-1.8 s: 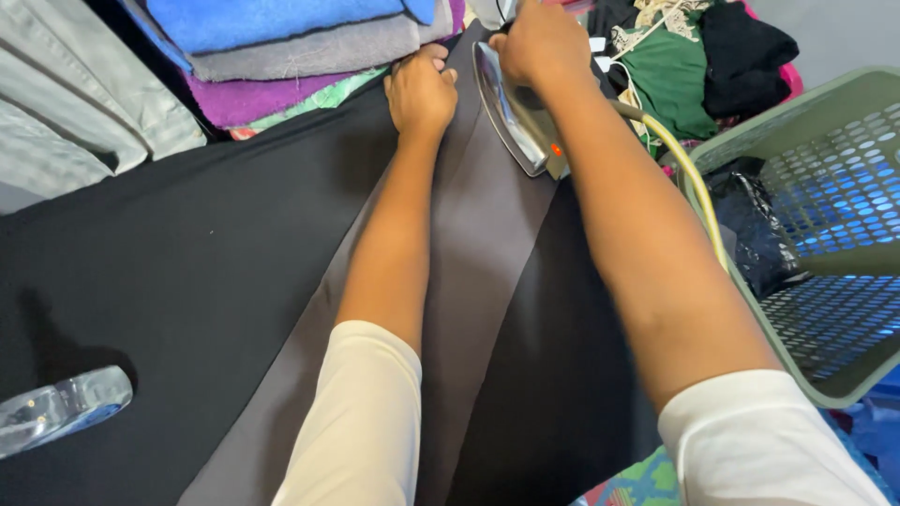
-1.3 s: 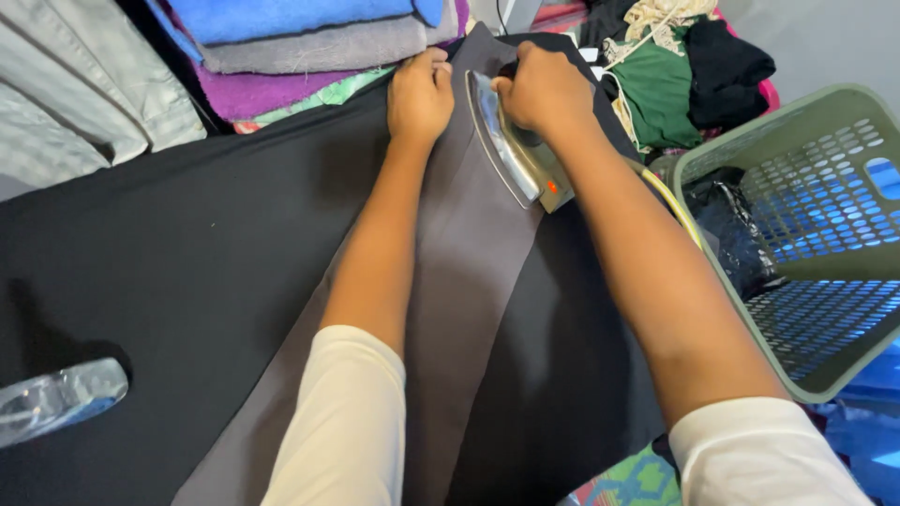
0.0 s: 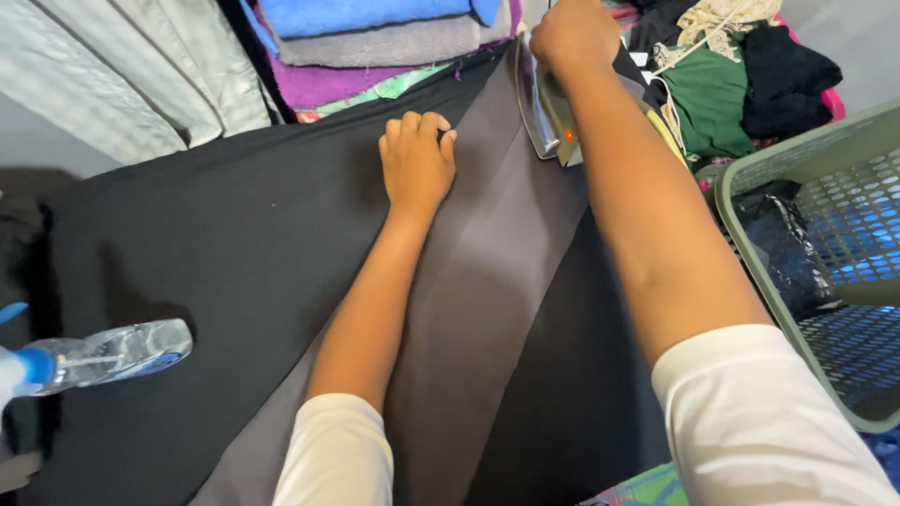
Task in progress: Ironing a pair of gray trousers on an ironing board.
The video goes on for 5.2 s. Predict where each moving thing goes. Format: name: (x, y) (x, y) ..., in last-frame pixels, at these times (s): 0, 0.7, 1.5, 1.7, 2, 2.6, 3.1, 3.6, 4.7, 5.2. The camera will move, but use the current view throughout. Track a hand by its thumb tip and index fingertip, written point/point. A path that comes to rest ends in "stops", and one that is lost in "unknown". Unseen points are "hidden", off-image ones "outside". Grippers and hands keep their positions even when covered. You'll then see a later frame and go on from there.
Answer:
silver clothes iron: (548, 96) (545, 155) (538, 121) (534, 113) (532, 104) (535, 167) (517, 185) (506, 143) (521, 173) (505, 190)
left hand: (451, 136)/(445, 130) (461, 139)/(442, 134) (445, 134)/(432, 149) (442, 134)/(430, 152) (442, 131)/(430, 146) (447, 151)/(430, 155) (383, 250)/(367, 226) (371, 256)/(348, 290) (365, 262)/(345, 286) (363, 261)/(344, 286)
right hand: (552, 34)/(562, 28) (517, 124)/(543, 117) (507, 66)/(535, 59) (509, 50)/(540, 51) (504, 53)/(536, 50) (506, 133)/(532, 121) (488, 163)/(504, 153) (474, 101)/(505, 90) (490, 135)/(524, 127) (474, 166)/(508, 152)

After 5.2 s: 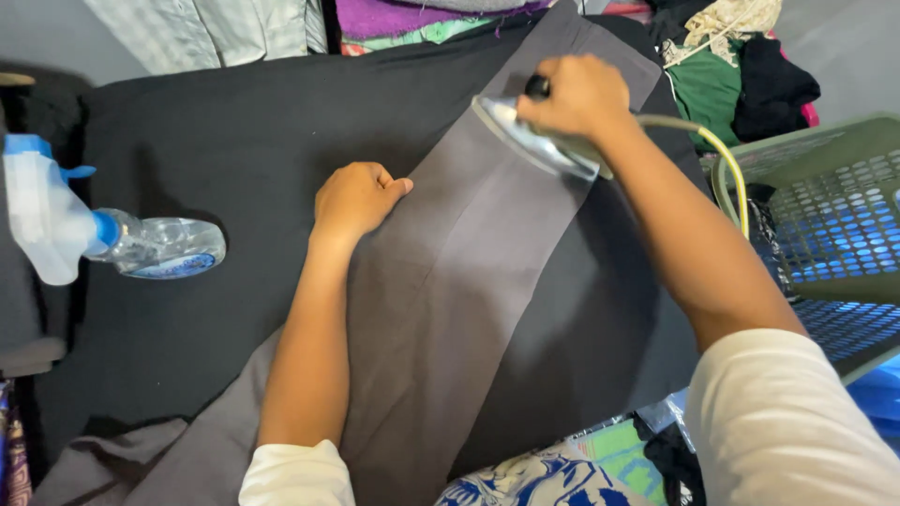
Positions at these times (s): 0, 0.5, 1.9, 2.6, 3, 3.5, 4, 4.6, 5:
silver clothes iron: (543, 134) (532, 155) (504, 197) (524, 152) (562, 133) (579, 106) (589, 114) (546, 158) (511, 187)
right hand: (518, 105)/(550, 98) (510, 124)/(542, 117) (479, 186)/(506, 174) (502, 116)/(534, 107) (540, 84)/(572, 77) (563, 48)/(604, 53) (577, 48)/(612, 62) (526, 122)/(556, 126) (487, 163)/(515, 151)

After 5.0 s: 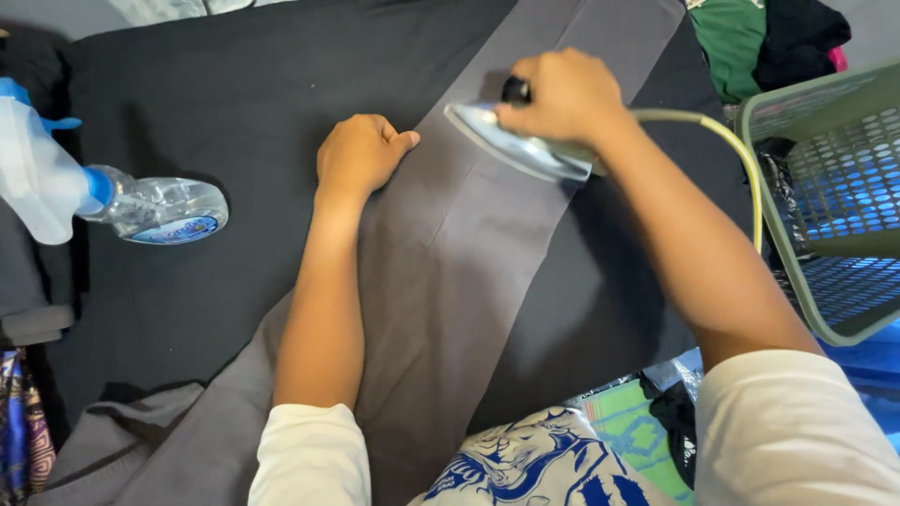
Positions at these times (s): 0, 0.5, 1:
silver clothes iron: (523, 139) (506, 147) (509, 158)
right hand: (498, 112)/(528, 99) (478, 122)/(513, 117) (484, 134)/(514, 126)

